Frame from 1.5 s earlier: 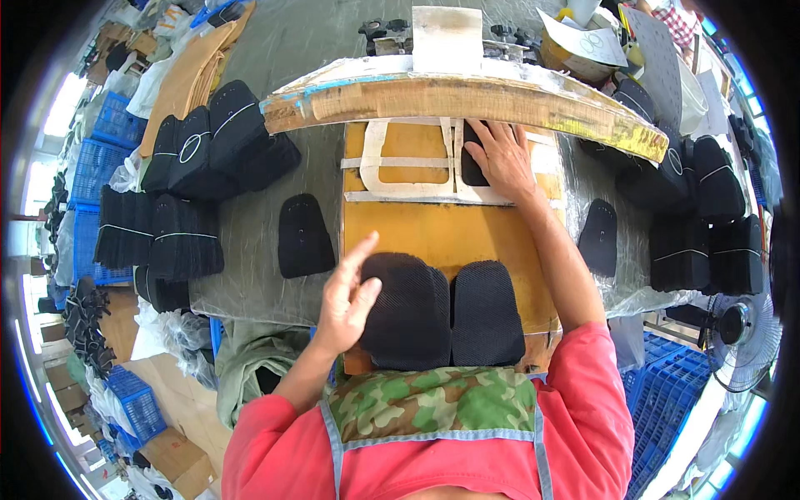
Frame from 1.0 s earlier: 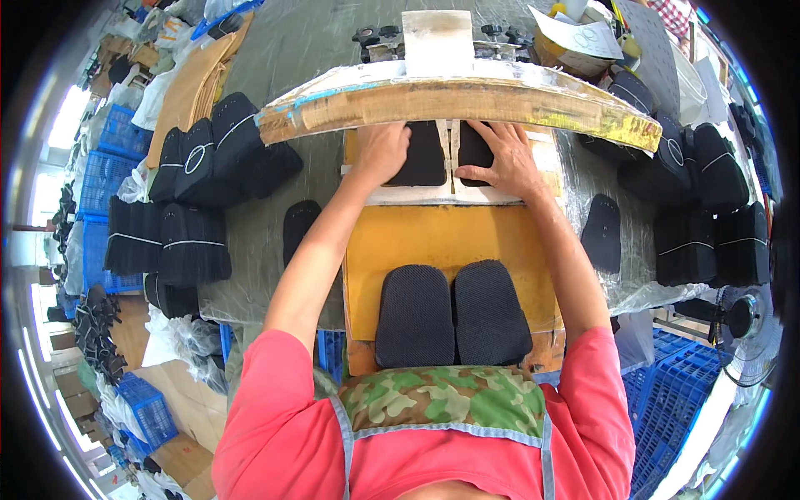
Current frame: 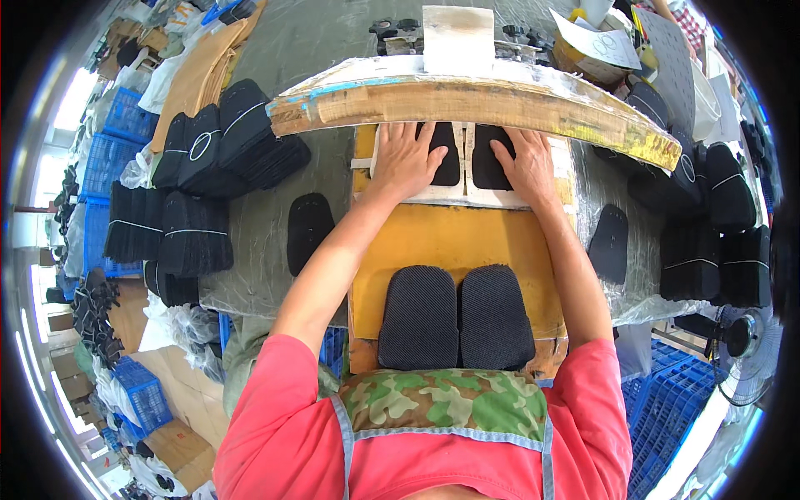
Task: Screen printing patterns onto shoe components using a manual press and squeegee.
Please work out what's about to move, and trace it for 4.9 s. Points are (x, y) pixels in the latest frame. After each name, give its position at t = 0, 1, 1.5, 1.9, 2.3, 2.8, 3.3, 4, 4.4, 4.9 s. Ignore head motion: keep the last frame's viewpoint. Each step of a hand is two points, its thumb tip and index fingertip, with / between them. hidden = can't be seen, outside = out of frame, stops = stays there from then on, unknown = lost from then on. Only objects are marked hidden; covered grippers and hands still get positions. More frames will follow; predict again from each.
wooden screen printing frame: (470, 91) (457, 152) (439, 141) (441, 143) (463, 148) (466, 150) (459, 92) (495, 85) stops
squeegee: (458, 39) (458, 39) (437, 170) (430, 167) (503, 104) (500, 77) (498, 41) stops
black mesh shoe piece: (495, 156) hidden hidden hidden hidden hidden (490, 154) (619, 200) (610, 239) (611, 235)
left hand: (443, 149)/(430, 115) (355, 210)/(353, 191) (369, 218)/(365, 205) (371, 220)/(365, 205) (373, 214)/(370, 202) (364, 214)/(363, 202) (277, 113)/(287, 73) (387, 135)/(384, 125) (390, 129)/(387, 120) (385, 129)/(380, 124)
right hand: (495, 143)/(504, 121) (567, 93)/(563, 70) (455, 158)/(447, 149) (448, 162)/(436, 151) (528, 110)/(516, 100) (520, 71)/(515, 58) (612, 157)/(603, 143) (621, 198)/(629, 177) (623, 241)/(632, 227) (583, 251)/(626, 234)

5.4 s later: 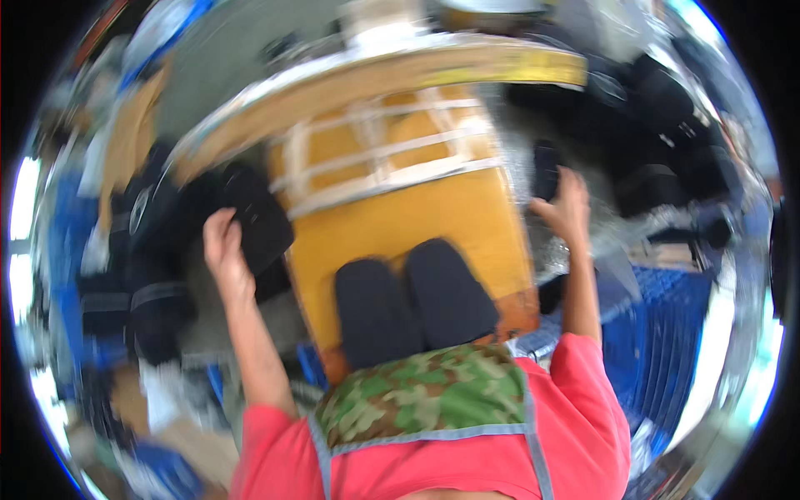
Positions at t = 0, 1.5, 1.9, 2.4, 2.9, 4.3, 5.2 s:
black mesh shoe piece: (256, 219) (254, 258) (248, 262) stops
black mesh shoe piece: (449, 294) (449, 294) (449, 294) (445, 300) (444, 299) (419, 133) (412, 130)
black mesh shoe piece: (375, 312) (375, 312) (375, 312) (375, 312) (375, 312) (376, 314) (330, 212)
left hand: (233, 225)/(228, 212) (255, 255)/(257, 242) (281, 275)/(271, 234) (356, 299)/(349, 248) (356, 299)/(351, 266) (358, 313)/(361, 292) (302, 213)/(300, 179)
right hand: (535, 203)/(563, 169) (536, 197)/(564, 165) (521, 208)/(537, 171) (432, 296)/(431, 239) (441, 296)/(438, 248) (405, 112)/(408, 90) (391, 162)/(388, 99)

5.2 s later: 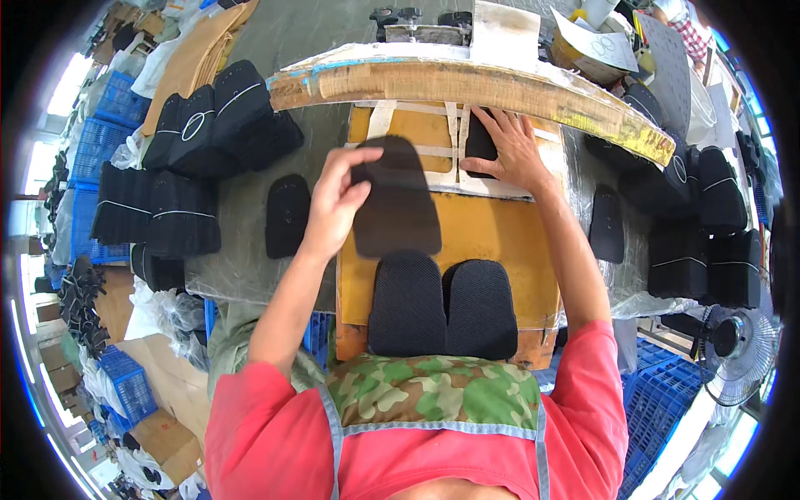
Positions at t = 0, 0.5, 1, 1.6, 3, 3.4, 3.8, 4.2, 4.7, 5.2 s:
wooden screen printing frame: (469, 75) (469, 75) (469, 75) (469, 75) (447, 130) (448, 129) (451, 129) (444, 134) (446, 134) (470, 83)
squeegee: (504, 35) (504, 35) (504, 35) (504, 35) (488, 83) (401, 88) (419, 76) (482, 111) (496, 125) (500, 36)
black mesh shoe piece: (395, 197) (419, 141) (409, 143) (421, 142) hidden hidden hidden hidden hidden (415, 146)
left hand: (365, 188)/(374, 155) (427, 134)/(418, 96) (449, 139)/(437, 104) (429, 136)/(423, 105) (356, 202)/(355, 191) (360, 201)/(359, 190) (359, 200)/(359, 189) (357, 202)/(357, 188) (352, 203)/(352, 186) (283, 121)/(287, 81)
right hand: (460, 166)/(474, 106) (460, 164)/(474, 113) (457, 162)/(473, 112) (473, 152)/(483, 115) (507, 81)/(502, 63) (414, 87)/(405, 80) (431, 78)/(422, 67) (499, 117)/(490, 102) (517, 136)/(515, 120) (645, 104)/(638, 94)

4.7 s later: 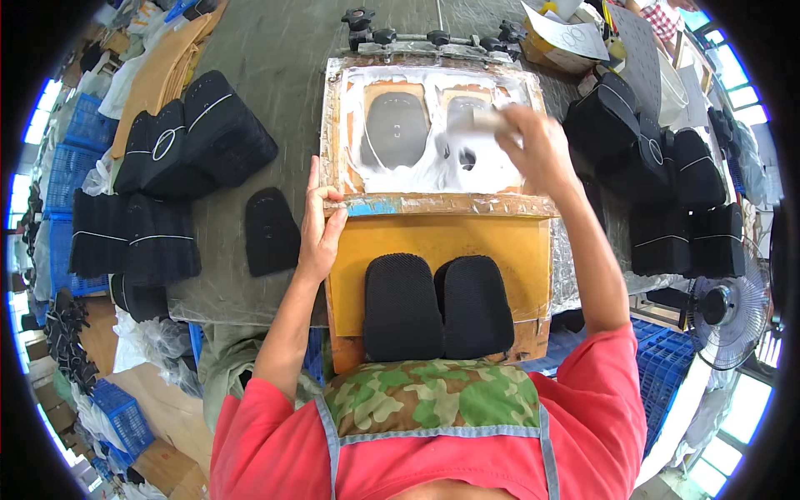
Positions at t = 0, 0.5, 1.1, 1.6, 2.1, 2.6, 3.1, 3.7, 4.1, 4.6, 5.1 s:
wooden screen printing frame: (435, 135) (476, 85) (463, 76) stops
squeegee: (481, 124) (478, 34) stops
black mesh shoe piece: hidden (489, 153) (494, 148) (602, 204) (589, 210) stops
black mesh shoe piece: hidden (407, 149) (398, 145) (390, 139) (263, 222) (264, 236) (277, 225) (269, 230) stops
black mesh shoe piece: (476, 306) (476, 306) (476, 306) (476, 306) (476, 306) (476, 306) (476, 306) (479, 314) (477, 308) (480, 149) (476, 147)
left hand: (339, 209)/(337, 193) (273, 129)/(273, 86) (370, 130)/(372, 114) (361, 122)/(361, 115) (239, 215)/(234, 200) (244, 242)/(242, 230) (286, 229)/(293, 213) (360, 284)/(371, 242) (382, 299)/(391, 255) (393, 303)/(400, 265) (395, 301)/(413, 289)
right hand: (501, 133)/(498, 117) (623, 95)/(616, 86) (494, 138)/(496, 128) (607, 202)/(611, 183) (601, 208)/(603, 190) (582, 227)/(610, 205) (509, 291)/(514, 243) (479, 296)/(483, 269) (477, 290)/(476, 266) (491, 120)/(495, 113) (453, 129)/(464, 104)

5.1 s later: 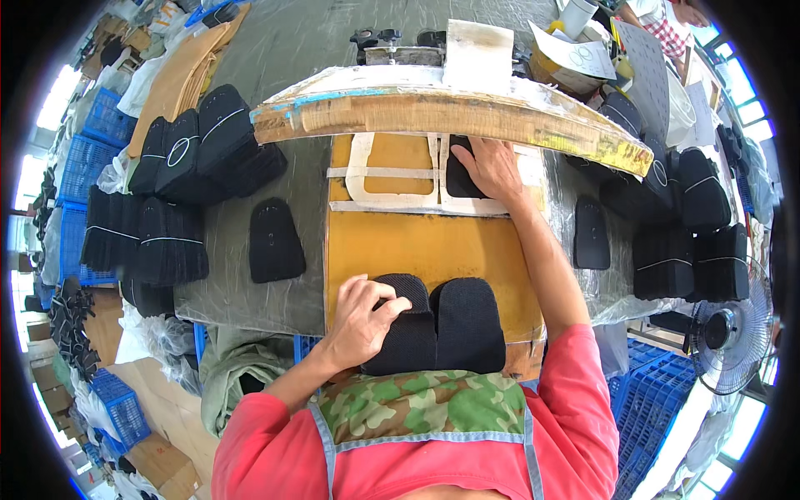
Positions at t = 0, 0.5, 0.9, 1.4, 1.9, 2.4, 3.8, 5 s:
wooden screen printing frame: (452, 100) (452, 100) (452, 100) (452, 100) (452, 100) (452, 100) (439, 159) (443, 158)
squeegee: (479, 54) (479, 54) (479, 54) (479, 54) (479, 54) (479, 54) (479, 107) (473, 77)
black mesh shoe piece: (399, 319) (387, 270) (397, 162) (404, 160) (403, 163) (391, 166) stops
left hand: (389, 315)/(406, 304) (365, 249)/(369, 225) (393, 139)/(392, 124) (413, 148)/(400, 114) (421, 165)/(412, 126) (375, 131)/(372, 114) (347, 217)/(345, 204) (333, 213)/(336, 202)
right hand: (454, 149)/(465, 124) (447, 182)/(467, 128) (451, 171)/(470, 133) (453, 170)/(470, 131) (459, 164)/(472, 133) (489, 152)/(494, 135) (495, 110)/(490, 98) (492, 64)/(479, 48)

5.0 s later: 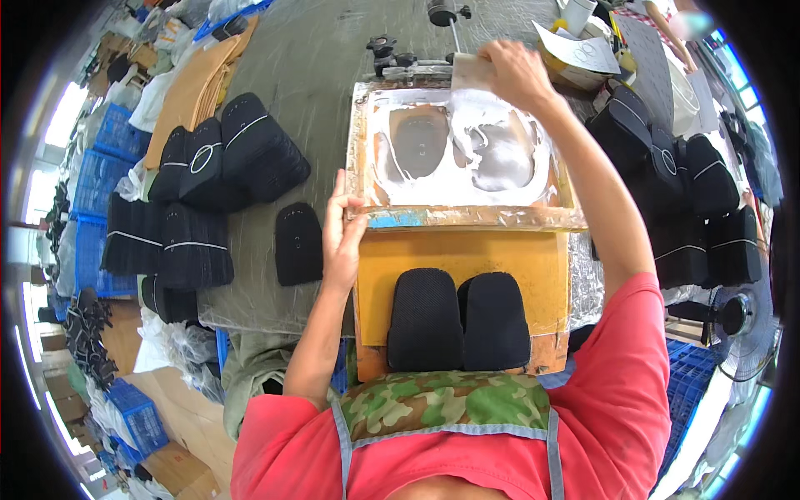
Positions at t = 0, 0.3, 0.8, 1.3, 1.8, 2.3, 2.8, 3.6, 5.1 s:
wooden screen printing frame: (460, 155) (456, 103) (468, 97) stops
squeegee: (479, 79) (473, 56) stops
black mesh shoe piece: (485, 165) (485, 165) (489, 164) (610, 214) (602, 220) stops
black mesh shoe piece: (410, 166) (410, 166) (413, 163) (405, 161) (287, 220) (294, 247) stops
black mesh shoe piece: (496, 321) (496, 321) (496, 321) (496, 321) (496, 321) (496, 321) (496, 321) (496, 321) (490, 165)
left hand: (355, 216)/(357, 205) (293, 137)/(305, 106) (382, 155)/(381, 143) (380, 153)/(378, 145) (261, 223)/(258, 210) (271, 251)/(274, 239) (302, 241)/(309, 227) (300, 240)/(303, 235) (408, 313)/(407, 274)
right hand: (495, 65)/(482, 50) (611, 205)/(588, 179) (502, 152)/(504, 141) (618, 203)/(620, 187) (614, 211)/(614, 196) (593, 232)/(619, 206) (462, 302)/(471, 260) (425, 294)/(423, 281) (500, 126)/(503, 112)

